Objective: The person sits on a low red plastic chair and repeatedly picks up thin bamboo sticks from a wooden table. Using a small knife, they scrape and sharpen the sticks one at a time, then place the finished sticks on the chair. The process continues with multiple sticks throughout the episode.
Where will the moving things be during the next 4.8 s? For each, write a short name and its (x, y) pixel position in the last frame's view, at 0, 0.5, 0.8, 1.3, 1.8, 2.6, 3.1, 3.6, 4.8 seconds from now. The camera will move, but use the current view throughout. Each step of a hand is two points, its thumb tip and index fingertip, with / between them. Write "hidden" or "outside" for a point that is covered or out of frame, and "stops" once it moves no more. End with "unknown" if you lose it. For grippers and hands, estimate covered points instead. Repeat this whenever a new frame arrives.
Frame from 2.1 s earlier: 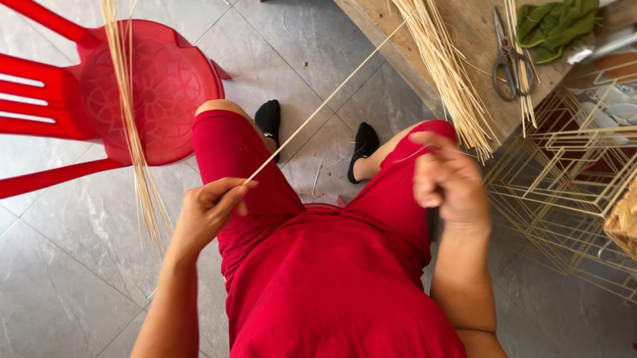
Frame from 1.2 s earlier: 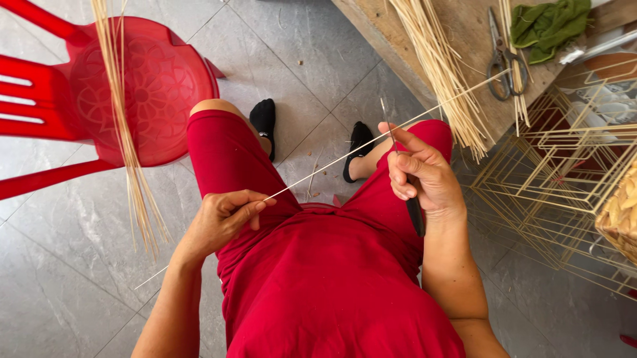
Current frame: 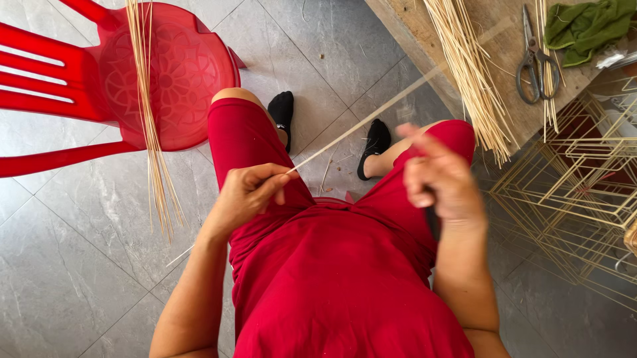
small black-handled knife: (428, 199) (391, 183) (437, 170) (478, 173) (469, 159) (386, 164) (373, 152) (371, 101) outside
thin bamboo stick: (333, 142) (342, 162) (337, 163) (301, 178) (255, 108) (143, 73) hidden hidden hidden
left hand: (284, 175)/(295, 174) (300, 181)/(307, 183) (274, 187)/(284, 185) (257, 192)/(267, 191) (210, 178)/(223, 175) (136, 117)/(141, 113) (150, 124)/(137, 114) (217, 86)/(215, 69) (428, 33)/(424, 27)
right hand: (420, 167)/(405, 131) (385, 174)/(368, 143) (438, 156)/(425, 124) (489, 149)/(480, 118) (478, 141)/(476, 118) (380, 143)/(370, 130) (364, 132)/(353, 121) (361, 75)/(352, 70) (456, 10)/(459, 9)

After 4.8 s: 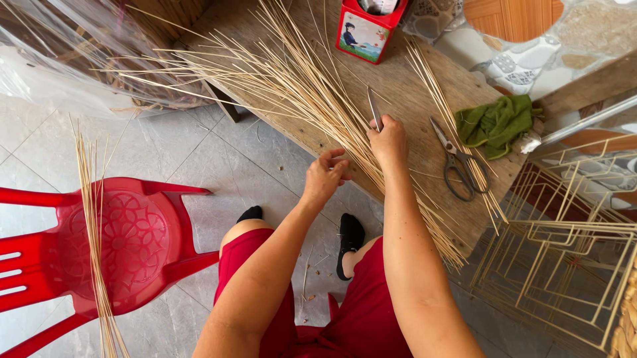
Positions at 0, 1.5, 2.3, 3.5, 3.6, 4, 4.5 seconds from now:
small black-handled knife: (377, 117) (419, 107) (484, 106) (429, 154) (409, 164) (402, 206) (347, 325)
thin bamboo stick: (333, 65) (366, 66) (458, 74) (398, 137) (382, 150) (348, 220) (289, 332)
left hand: (345, 161)/(343, 151) (350, 162)/(350, 153) (351, 164)/(350, 150) (343, 201)/(357, 193) (338, 217)/(353, 217) (247, 338)/(269, 323) outside
right hand: (370, 129)/(374, 126) (403, 116)/(406, 116) (466, 109)/(468, 111) (410, 129)/(413, 127) (389, 144)/(390, 144) (390, 186)/(386, 189) (323, 314)/(321, 310)

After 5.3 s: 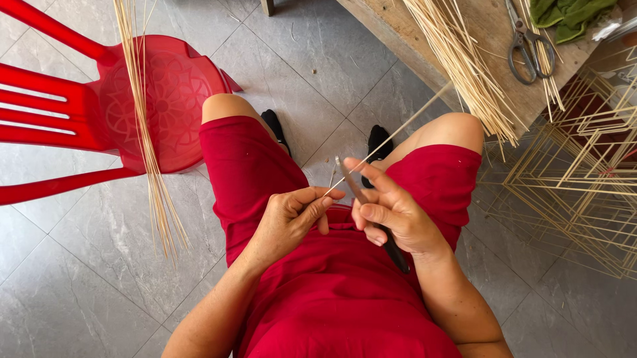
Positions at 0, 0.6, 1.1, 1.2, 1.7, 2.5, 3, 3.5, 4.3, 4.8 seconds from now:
small black-handled knife: (370, 213) (423, 195) (408, 225) (368, 216) (400, 211) (409, 225) (409, 198) (452, 174) (408, 189) (417, 224)
thin bamboo stick: (348, 174) (320, 191) (314, 185) (318, 191) (319, 190) (314, 194) (312, 202) (297, 211) (381, 154) (354, 182)
left hand: (330, 199)/(341, 194) (299, 210)/(311, 204) (302, 202)/(314, 196) (314, 199)/(324, 194) (309, 199)/(319, 194) (309, 197)/(323, 202) (302, 205)/(316, 213) (288, 213)/(302, 221) (315, 193)/(327, 194) (336, 201)/(346, 197)
right hand: (366, 207)/(350, 163) (428, 176)/(408, 139) (398, 199)/(380, 154) (361, 212)/(343, 169) (389, 189)/(369, 155) (395, 192)/(375, 152) (404, 181)/(382, 149) (462, 157)/(443, 123) (403, 177)/(385, 139) (400, 189)/(374, 157)

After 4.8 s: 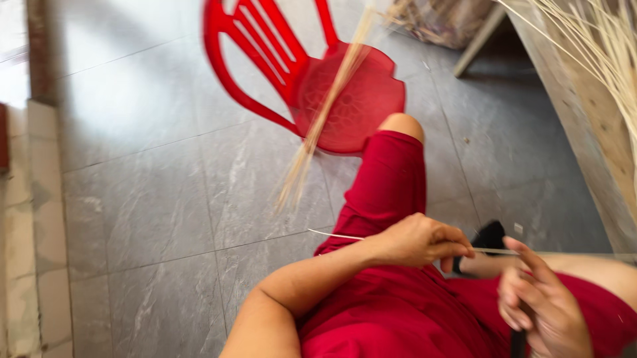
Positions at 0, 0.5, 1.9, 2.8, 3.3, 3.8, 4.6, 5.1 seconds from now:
small black-handled knife: (519, 328) (581, 350) (578, 281) (464, 264) (530, 283) (476, 270) (561, 277) (489, 265)
thin bamboo stick: (483, 250) (484, 239) (550, 238) (587, 226) (599, 227) (602, 232) (623, 232) (606, 230)
left hand: (464, 252)/(470, 256) (464, 242)/(471, 245) (426, 221)/(429, 226) (444, 225)/(445, 225) (431, 224)/(433, 227) (446, 231)/(446, 237) (418, 224)/(419, 235) (423, 224)/(423, 233)
right hand: (522, 285)/(511, 243) outside/(622, 233) (594, 270)/(584, 230) (458, 258)/(453, 220) (540, 258)/(529, 222) (473, 264)/(468, 226) (574, 266)/(567, 226) (489, 257)/(481, 223)

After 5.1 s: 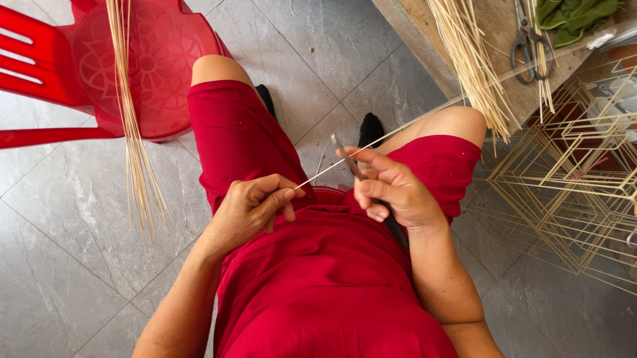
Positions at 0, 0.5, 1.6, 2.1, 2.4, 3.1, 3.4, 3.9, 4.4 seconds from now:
small black-handled knife: (368, 191) (441, 162) (342, 200) (404, 170) (413, 169) (415, 172) (432, 155) (414, 155) (418, 118)
thin bamboo stick: (438, 107) (443, 114) (431, 108) (426, 112) (418, 119) (333, 159) (221, 142) (111, 72) hidden
left hand: (293, 188)/(301, 194) (268, 192)/(278, 198) (303, 176)/(310, 177) (270, 188)/(280, 188) (262, 204)/(265, 188) (287, 189)/(295, 189) (208, 172)/(223, 168) (117, 122)/(120, 120) (148, 100)/(142, 89)
right hand: (364, 185)/(345, 153) (446, 147)/(428, 111) (335, 196)/(317, 165) (403, 156)/(386, 123) (411, 152)/(396, 121) (414, 147)/(398, 117) (436, 129)/(423, 107) (412, 129)/(398, 115) (419, 89)/(405, 80)

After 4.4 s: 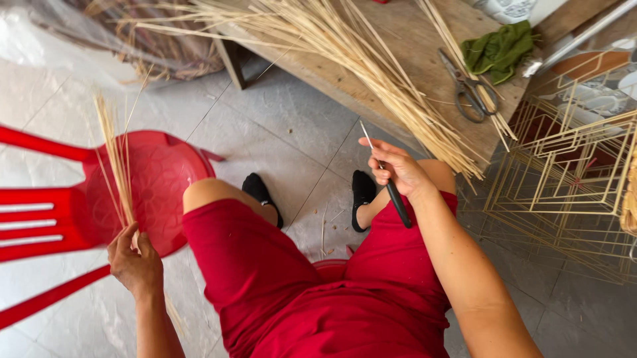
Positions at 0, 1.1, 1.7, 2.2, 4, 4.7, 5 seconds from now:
small black-handled knife: (385, 174) (418, 56) (517, 21) (607, 112) hidden (507, 61) (499, 78)
thin bamboo stick: hidden (380, 14) outside (634, 106) hidden (437, 97) (381, 132)
short fine bamboo sliver: hidden hidden hidden hidden (363, 74) (422, 63) (422, 63)
left hand: (143, 232)/(136, 225) (302, 118)/(306, 115) (299, 119)/(304, 116) (295, 117)/(300, 114) (377, 90)/(378, 86) (358, 193)/(368, 191) (220, 279)/(224, 273)
right hand: (376, 150)/(363, 142) (411, 64)/(414, 70) (503, 15)/(504, 20) outside unknown

